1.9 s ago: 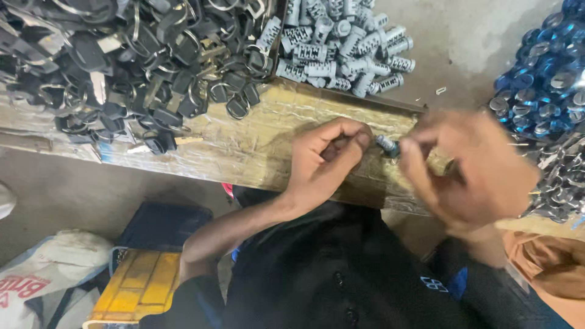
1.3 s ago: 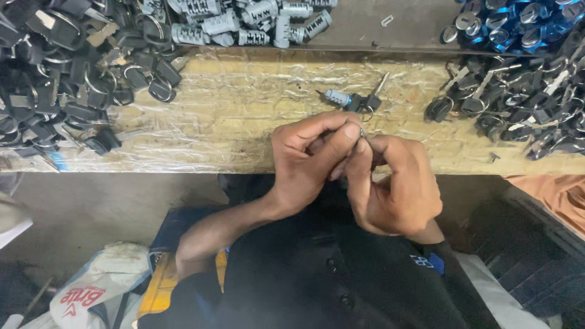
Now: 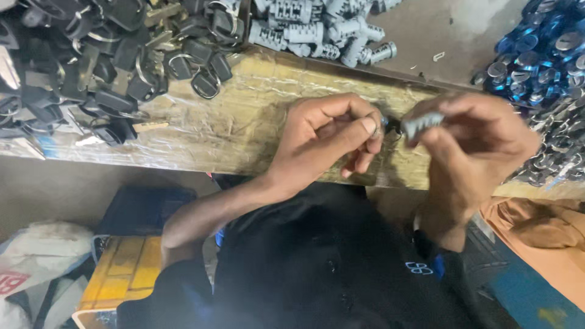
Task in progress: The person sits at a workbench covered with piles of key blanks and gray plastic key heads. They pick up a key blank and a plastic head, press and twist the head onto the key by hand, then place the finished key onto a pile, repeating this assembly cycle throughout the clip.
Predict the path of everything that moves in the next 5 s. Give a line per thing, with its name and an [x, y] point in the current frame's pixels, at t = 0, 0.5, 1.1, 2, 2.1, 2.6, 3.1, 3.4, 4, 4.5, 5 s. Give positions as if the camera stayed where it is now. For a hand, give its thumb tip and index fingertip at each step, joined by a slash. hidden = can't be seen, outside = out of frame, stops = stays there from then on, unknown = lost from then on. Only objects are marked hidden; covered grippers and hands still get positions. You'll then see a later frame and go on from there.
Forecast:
black key pair with blue-capped gray lock cylinder: [391, 124] [391, 124] [391, 124] [391, 124] [391, 124] [391, 124] [391, 124] [391, 124] [391, 124] [391, 124] [388, 167]
gray lock cylinder: [422, 123] [382, 143] [377, 145] [392, 148] [396, 152] [348, 126] [361, 122] [381, 147] [358, 141] [341, 137] [347, 136]
blue metal lock cap: hidden hidden hidden hidden hidden hidden [458, 32] [432, 132] [385, 135] [347, 137] [357, 139]
left hand: [370, 128]/[377, 139] [377, 137]/[377, 145] [371, 139]/[363, 142] [387, 149]/[386, 142] [398, 162]/[401, 146] [349, 128]/[348, 121] [359, 124]/[356, 116] [376, 149]/[375, 146] [366, 186]/[371, 179] [347, 143]/[350, 130] [354, 147]/[356, 135]
right hand: [425, 116]/[439, 97] [376, 149]/[389, 134] [371, 149]/[390, 139] [382, 151]/[402, 147] [383, 155]/[401, 149] [480, 82]/[492, 73] [476, 54]/[481, 23] [436, 133]/[439, 130] [359, 190]/[380, 181] [393, 142]/[412, 121] [401, 144]/[390, 149]

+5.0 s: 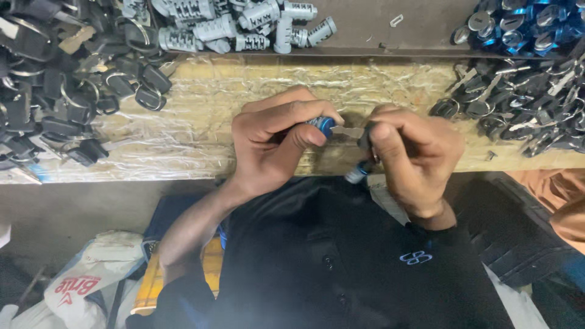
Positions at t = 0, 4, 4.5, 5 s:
left hand: [322, 135]/[327, 121] [332, 116]/[328, 108] [330, 113]/[330, 114] [327, 97]/[327, 100]

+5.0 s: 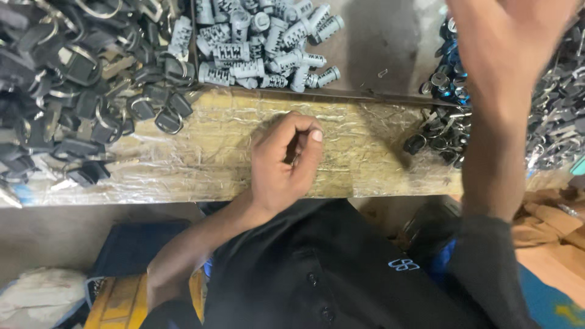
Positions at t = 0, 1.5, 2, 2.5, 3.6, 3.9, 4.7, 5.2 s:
tiny metal lock shutter: hidden hidden hidden hidden [343, 163] [337, 158] [325, 142] hidden
left hand: [320, 131]/[319, 133] [310, 132]/[312, 133] [319, 144]/[317, 141] [311, 131]/[312, 130] [332, 160]/[341, 155] [330, 153]/[336, 151] [323, 149]/[330, 142] [313, 131]/[323, 131]

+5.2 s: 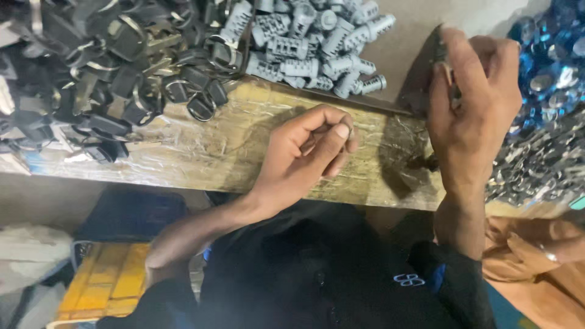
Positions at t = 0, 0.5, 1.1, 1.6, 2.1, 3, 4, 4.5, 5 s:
gray lock cylinder: hidden [386, 176] [378, 179] [382, 185] [368, 165] [369, 166] [367, 196] [374, 175] [349, 189]
blue metal lock cap: hidden hidden hidden hidden hidden [399, 157] [373, 198] [381, 177] [356, 189]
pair of black-headed keys on a ring: hidden hidden hidden hidden hidden hidden hidden [497, 204] [382, 204]
left hand: [345, 136]/[355, 138] [375, 173]/[379, 179] [364, 171]/[359, 177] [383, 191]/[375, 175] [363, 165]/[363, 159] [361, 169]/[362, 163] [367, 205]/[367, 188] [375, 185]/[383, 168] [350, 194]/[360, 177]
right hand: [436, 81]/[450, 52] [383, 179]/[397, 169] [369, 178]/[385, 171] [362, 186]/[384, 180] unknown

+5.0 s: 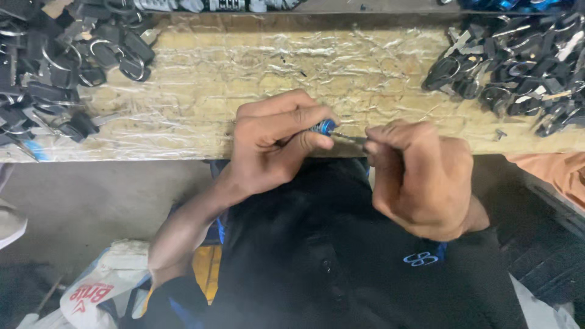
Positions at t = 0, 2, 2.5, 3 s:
gray lock cylinder: [316, 128] [335, 71] stops
blue metal lock cap: [326, 127] [345, 70] stops
pair of black-headed keys on a ring: [367, 142] [370, 65] stops
left hand: [330, 139]/[334, 116] [330, 68]/[332, 67] [316, 76]/[314, 69] [322, 73]/[325, 58]

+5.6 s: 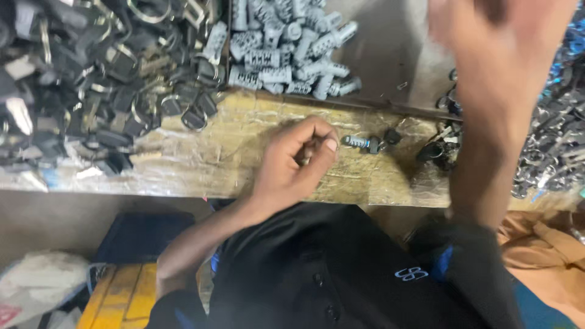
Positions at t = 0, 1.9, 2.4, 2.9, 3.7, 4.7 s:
left hand: [337, 143]/[335, 145] [325, 143]/[323, 146] [343, 165]/[352, 160] [339, 170]/[346, 167] [343, 145]/[343, 146] [356, 167]/[350, 170]

